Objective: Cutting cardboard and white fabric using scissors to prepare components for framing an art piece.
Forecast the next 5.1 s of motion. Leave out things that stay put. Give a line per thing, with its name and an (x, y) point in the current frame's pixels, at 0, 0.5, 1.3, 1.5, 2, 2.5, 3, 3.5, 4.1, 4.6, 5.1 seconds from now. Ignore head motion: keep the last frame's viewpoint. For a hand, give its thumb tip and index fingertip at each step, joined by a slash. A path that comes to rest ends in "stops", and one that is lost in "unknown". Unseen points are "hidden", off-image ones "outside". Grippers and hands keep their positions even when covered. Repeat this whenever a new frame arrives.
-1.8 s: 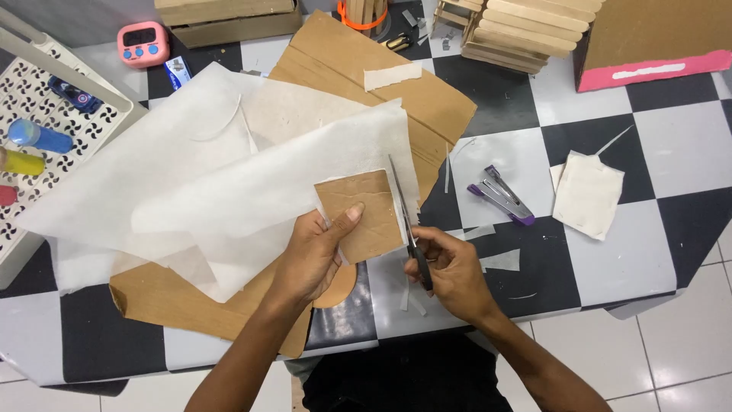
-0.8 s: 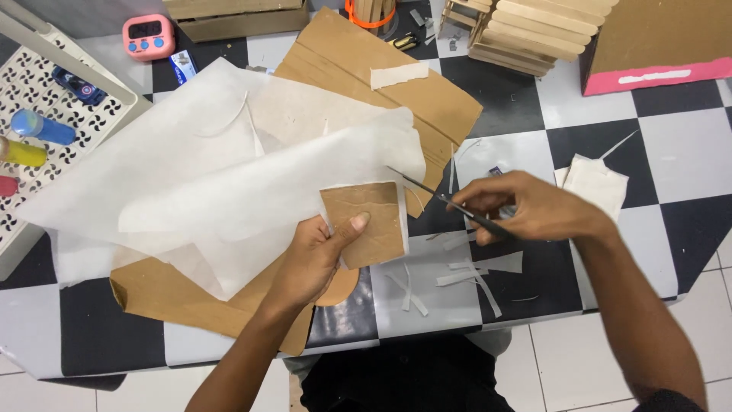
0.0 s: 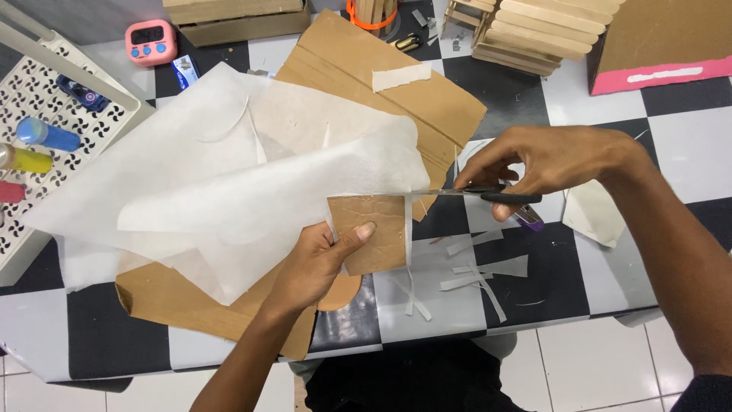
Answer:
black-handled scissors: (471, 192) (462, 192) (442, 195) (438, 195) (428, 196) (450, 173) (391, 296) (379, 284) (369, 276) (365, 267) (428, 210)
cardboard square with white fabric backing: (369, 232) (373, 233) (386, 239) (387, 238) (395, 245) (375, 225) (370, 212) (367, 207) (367, 205) (365, 202) (358, 206)
left hand: (370, 225)/(361, 255) (372, 225)/(342, 257) (387, 232)/(356, 263) (387, 232)/(347, 260) (394, 240)/(372, 268) (377, 220)/(334, 251) (376, 209)/(341, 255) (372, 209)/(345, 246) (371, 206)/(344, 241) (372, 204)/(359, 239) (351, 212)/(360, 230)
right hand: (491, 221)/(455, 203) (487, 220)/(453, 203) (466, 223)/(437, 206) (462, 221)/(433, 208) (456, 217)/(427, 203) (471, 211)/(444, 175) (415, 336)/(372, 312) (391, 317)/(362, 298) (362, 313)/(350, 278) (366, 304)/(355, 270) (439, 240)/(430, 202)

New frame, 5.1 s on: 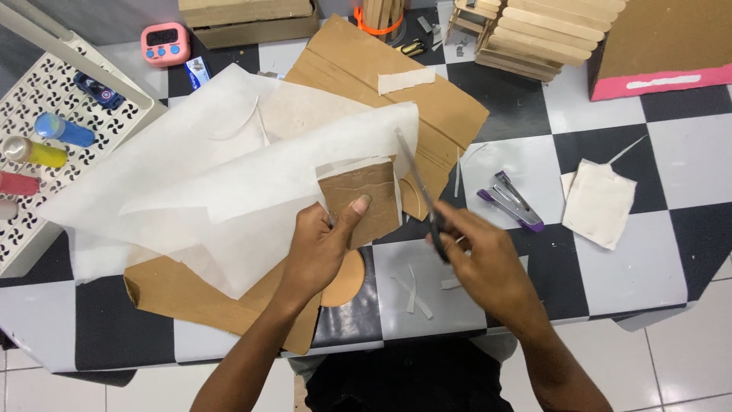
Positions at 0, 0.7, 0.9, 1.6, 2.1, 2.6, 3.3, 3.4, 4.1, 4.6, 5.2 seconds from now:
black-handled scissors: (429, 206) (460, 213) stops
cardboard square with white fabric backing: (360, 203) (398, 229) (406, 229) (429, 208) (420, 215) (398, 192) (389, 192) (389, 188) (401, 190) (406, 192) (410, 195)
purple and silver stapler: (510, 201) (510, 201) (510, 201) (510, 201) (510, 201) (510, 201) (501, 193) (508, 194) (439, 258) stops
left hand: (354, 209)/(362, 227) (404, 219)/(417, 220) (418, 217)/(430, 221) (361, 207)/(362, 177) (399, 246)/(401, 225) (389, 222)/(382, 202) (387, 229)/(382, 214) (389, 226)/(383, 211) (403, 230)/(400, 217) (404, 231)/(401, 219) (410, 233)/(409, 221)
right hand: (439, 237)/(431, 200) (426, 238)/(422, 192) (422, 232)/(420, 209) (438, 219)/(448, 219) (436, 230)/(437, 243) (418, 222)/(416, 207) (483, 199)/(508, 177) (489, 195)/(510, 177) (433, 256)/(414, 232) (430, 252)/(415, 233) (426, 243)/(416, 234)

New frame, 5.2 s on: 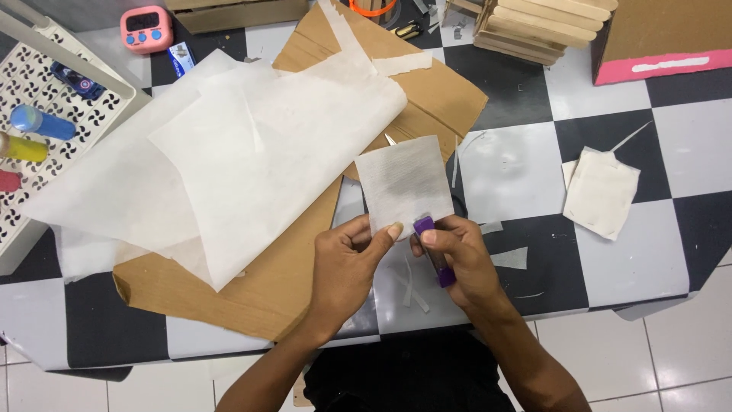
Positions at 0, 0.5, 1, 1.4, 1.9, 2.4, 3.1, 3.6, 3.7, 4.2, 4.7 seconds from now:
cardboard square with white fabric backing: (405, 188) (400, 184) (406, 217) (395, 199) (387, 157) (373, 142) (380, 146) (378, 155) (376, 157) (382, 162) (385, 169)
purple and silver stapler: (433, 250) (434, 247) (487, 196) (484, 196) (475, 211) (461, 223) (425, 251) (399, 257) (395, 259) (401, 253) (395, 251)
left hand: (404, 227)/(403, 215) (398, 225)/(398, 211) (371, 236)/(375, 233) (352, 201)/(356, 173) (409, 203)/(393, 186) (385, 189)/(373, 177) (405, 196)/(395, 185) (388, 200)/(391, 195) (387, 203)/(388, 198) (391, 206)/(394, 200) (384, 210)/(391, 212)
right hand: (422, 237)/(412, 226) (423, 240)/(410, 225) (442, 202)/(469, 168) (438, 201)/(466, 176) (424, 196)/(454, 183) (410, 193)/(424, 174) (406, 196)/(395, 202) (403, 202)/(397, 209) (400, 205)/(394, 214) (404, 214)/(394, 218) (398, 214)/(391, 216)

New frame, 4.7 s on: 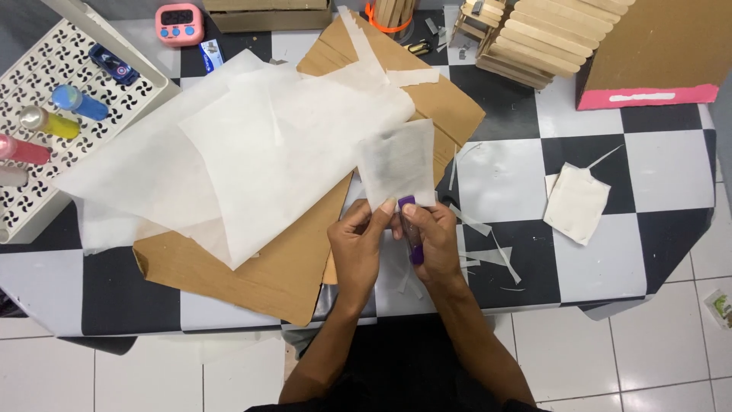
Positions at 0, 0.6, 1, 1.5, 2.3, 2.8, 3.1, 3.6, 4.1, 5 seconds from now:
cardboard square with white fabric backing: (398, 166) (382, 171) (386, 176) (406, 165) (398, 165) (402, 170) (406, 173) (413, 179) (403, 176) (401, 188)
purple and silver stapler: (412, 229) (424, 207) (433, 209) (444, 207) (422, 225) (417, 223) (421, 223) (425, 226) (425, 226) (449, 212)
left hand: (395, 201)/(400, 203) (369, 196)/(369, 192) (405, 208)/(404, 210) (403, 193)/(404, 191) (402, 192)/(390, 186) (404, 201)/(389, 188) (408, 206)/(395, 190) (410, 212)/(400, 195) (395, 202)/(390, 193) (368, 195)/(366, 182)
right hand: (404, 207)/(396, 209) (420, 202)/(420, 185) (406, 201)/(424, 189) (413, 195)/(432, 177) (425, 215)/(405, 205) (418, 213)/(405, 204) (419, 210)/(412, 207) (418, 214)/(414, 209) (416, 213)/(408, 211) (416, 211)/(433, 190)

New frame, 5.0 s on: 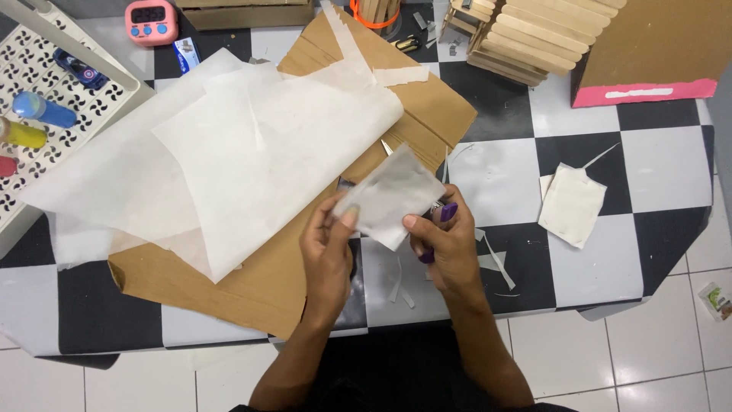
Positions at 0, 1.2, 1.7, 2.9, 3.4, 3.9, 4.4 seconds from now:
black-handled scissors: (388, 149) (388, 149) (388, 149) (388, 149) (421, 202) (420, 199) (398, 248)
cardboard square with white fabric backing: (389, 197) (390, 179) (394, 183) (358, 183) (368, 180) (350, 178) (337, 180)
purple and silver stapler: (439, 223) (412, 235) (413, 234) (469, 185) (481, 200) stops
left hand: (353, 207)/(352, 192) (391, 207)/(371, 189) (397, 214)/(379, 194) (365, 201)/(348, 192) (391, 199)/(373, 193) (376, 196)/(365, 188) (373, 204)/(354, 187)
right hand: (405, 220)/(423, 197) (412, 219)/(395, 212) (409, 215)/(400, 216) (437, 205)/(456, 178) (428, 229)/(431, 207) (407, 239)/(409, 202) (382, 283)/(383, 228)

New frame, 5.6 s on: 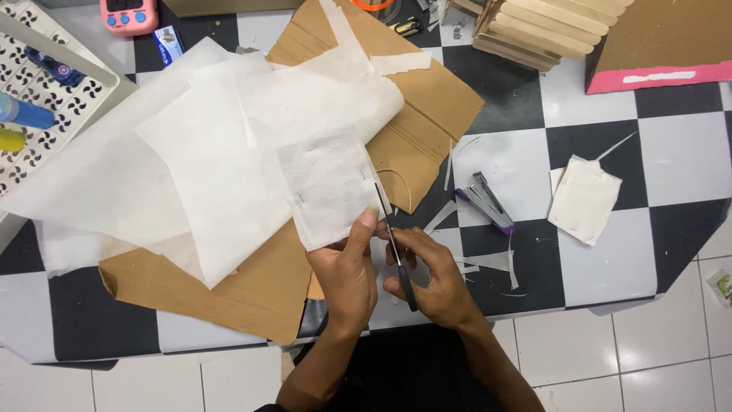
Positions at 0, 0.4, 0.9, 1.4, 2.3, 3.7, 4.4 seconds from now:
black-handled scissors: (397, 254) (396, 241) (400, 237) (399, 238) (406, 228) (442, 186) (411, 250)
cardboard square with white fabric backing: (329, 191) (336, 187) (344, 188) (346, 193) (358, 201) (349, 190) (343, 191)
left hand: (375, 217)/(356, 199) (378, 215)/(357, 199) (384, 216)/(361, 197) (385, 217)/(360, 194) (401, 228)/(370, 201) (385, 206)/(377, 190) (395, 216)/(378, 206)
right hand: (380, 282)/(380, 230) (381, 276)/(383, 235) (384, 273)/(386, 228) (382, 272)/(383, 226) (388, 261)/(391, 221) (402, 222)/(415, 193) (390, 276)/(388, 230)

